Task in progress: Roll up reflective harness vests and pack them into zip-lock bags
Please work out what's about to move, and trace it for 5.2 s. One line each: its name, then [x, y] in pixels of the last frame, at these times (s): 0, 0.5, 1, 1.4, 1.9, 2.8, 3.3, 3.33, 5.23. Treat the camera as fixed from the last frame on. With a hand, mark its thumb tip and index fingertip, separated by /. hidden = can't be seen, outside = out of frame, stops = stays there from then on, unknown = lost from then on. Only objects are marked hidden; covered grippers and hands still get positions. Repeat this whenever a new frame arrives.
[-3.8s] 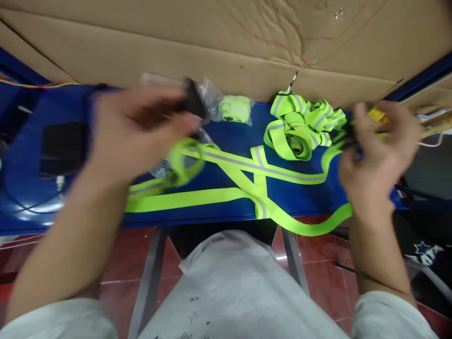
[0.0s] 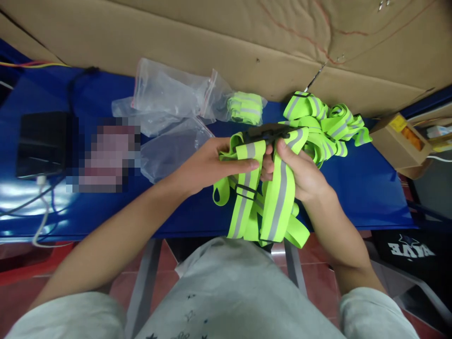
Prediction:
neon green reflective harness vest: [266, 181] [259, 185] [252, 196] [247, 166] [260, 183] [252, 172] [252, 173] [253, 173] hidden
left hand: [262, 164]/[262, 155] [265, 168]/[267, 161] [264, 182]/[263, 163] [266, 175]/[268, 168] [275, 201]/[280, 185] [270, 193]/[278, 191] [272, 195]/[276, 192] [273, 194]/[276, 191] [260, 180]/[291, 100]
right hand: [277, 136]/[261, 154] [269, 146]/[252, 152] [256, 165]/[253, 133] [251, 131]/[256, 131] unknown

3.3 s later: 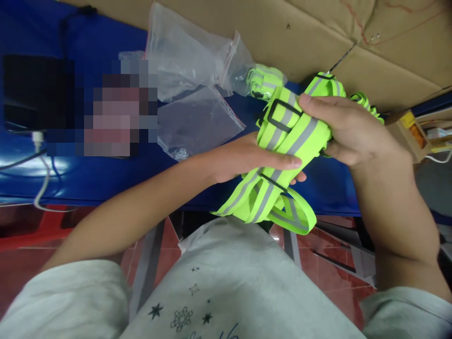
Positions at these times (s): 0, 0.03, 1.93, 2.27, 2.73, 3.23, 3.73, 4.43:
neon green reflective harness vest: [282, 146] [284, 146] hidden [429, 96] [301, 145] [278, 160] [272, 164] [286, 145]
left hand: [308, 166]/[305, 167] [309, 165]/[304, 166] [353, 124]/[373, 50] unknown

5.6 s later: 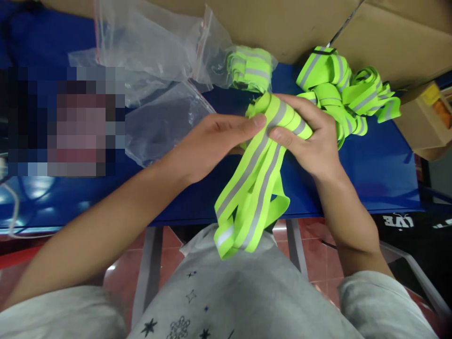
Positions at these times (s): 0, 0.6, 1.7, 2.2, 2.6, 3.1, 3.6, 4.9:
neon green reflective harness vest: [267, 155] [271, 135] [266, 137] [264, 153] [272, 135] [266, 143] [257, 150] [265, 144]
left hand: [266, 117]/[262, 142] [264, 134]/[264, 137] [279, 170]/[278, 150] [279, 190]/[287, 185] [263, 122]/[273, 147] [280, 176]/[282, 153] [274, 176]/[272, 159] [275, 183]/[270, 167]
right hand: [265, 135]/[267, 106] [298, 100]/[292, 94] [282, 109]/[276, 117] [273, 120]/[267, 123] [301, 91]/[285, 103] [284, 106]/[268, 118] [252, 166]/[251, 127] [264, 132]/[268, 121]

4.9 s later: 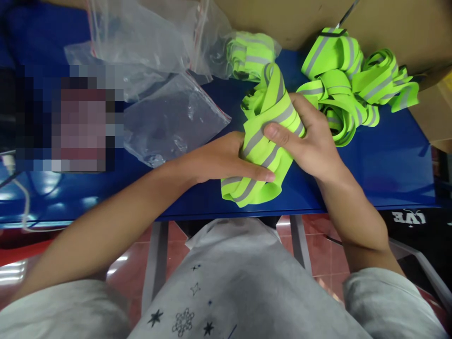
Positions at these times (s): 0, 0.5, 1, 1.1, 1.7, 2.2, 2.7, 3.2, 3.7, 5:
neon green reflective harness vest: [267, 137] [291, 103] [273, 116] [273, 122] [269, 123] [269, 164] [260, 140] [268, 127] [283, 103] [259, 132]
clear zip-lock bag: [174, 119] [174, 119] [174, 119] [174, 119] [174, 119] [174, 119] [174, 119] [174, 119] [185, 127] [187, 125]
left hand: [277, 178]/[273, 161] [286, 185]/[278, 172] unknown
right hand: [265, 123]/[270, 111] [281, 108]/[282, 95] [286, 111]/[262, 116] [284, 107]/[259, 117] [280, 102]/[260, 109] [254, 137]/[243, 138] [241, 171]/[241, 114] [258, 137]/[264, 109] [277, 106]/[290, 82] [250, 149]/[261, 112]

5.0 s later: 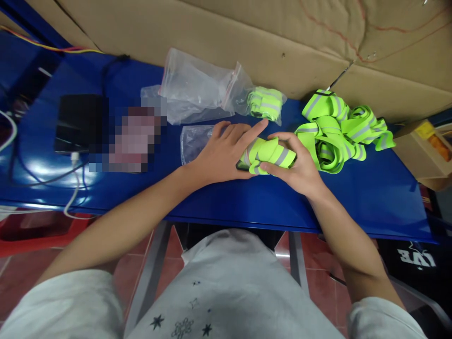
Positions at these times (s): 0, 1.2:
left hand: [253, 171]/[263, 124] [253, 174]/[276, 128]
right hand: [259, 167]/[270, 141] [267, 155]/[269, 136]

